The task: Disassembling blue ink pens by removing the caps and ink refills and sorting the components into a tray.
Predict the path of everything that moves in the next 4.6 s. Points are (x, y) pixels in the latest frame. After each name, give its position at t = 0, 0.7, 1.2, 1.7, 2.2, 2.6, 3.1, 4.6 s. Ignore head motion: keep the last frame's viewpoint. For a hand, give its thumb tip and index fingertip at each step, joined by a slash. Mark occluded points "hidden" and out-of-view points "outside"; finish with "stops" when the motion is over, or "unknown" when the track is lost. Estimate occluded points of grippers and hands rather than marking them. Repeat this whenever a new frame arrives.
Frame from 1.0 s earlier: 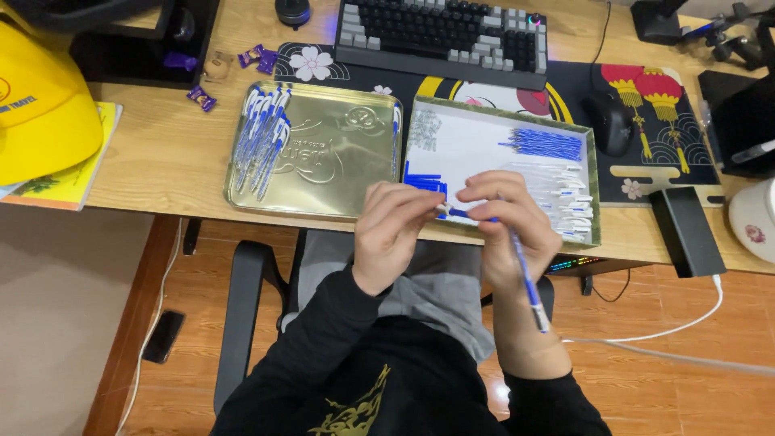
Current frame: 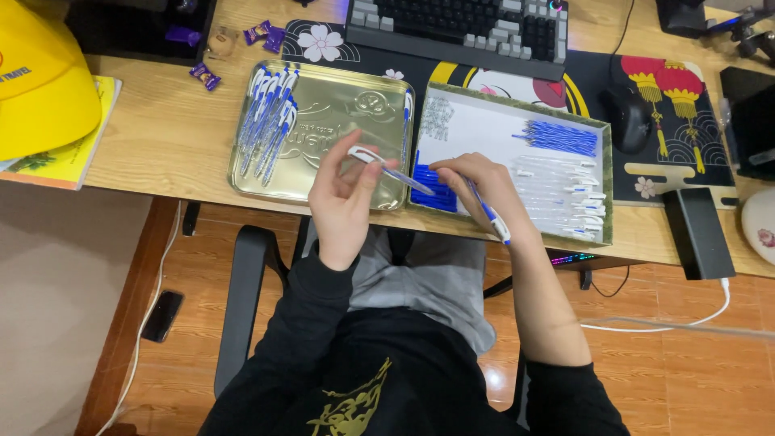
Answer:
blue and white pen: (487, 210) (563, 161) (589, 196) (610, 177) (476, 129) (473, 133) (537, 151) (395, 161)
clear pen barrel: (385, 168) (531, 81) hidden hidden hidden hidden hidden hidden
blue ink refill: hidden (471, 151) (454, 134) (476, 147) (416, 133) (398, 127) (527, 110) hidden
left hand: (376, 165)/(356, 131) (455, 177)/(461, 159) (440, 169)/(442, 154) (453, 174)/(458, 160) (399, 169)/(405, 154) (391, 161)/(399, 148) (404, 161)/(412, 150) (413, 187)/(406, 183)
right hand: (438, 170)/(429, 165) (519, 92)/(505, 94) (595, 170)/(569, 179) (550, 129)/(527, 114) (436, 128)/(440, 135) (428, 106)/(420, 106) (535, 115)/(540, 117) (605, 113)/(630, 81)

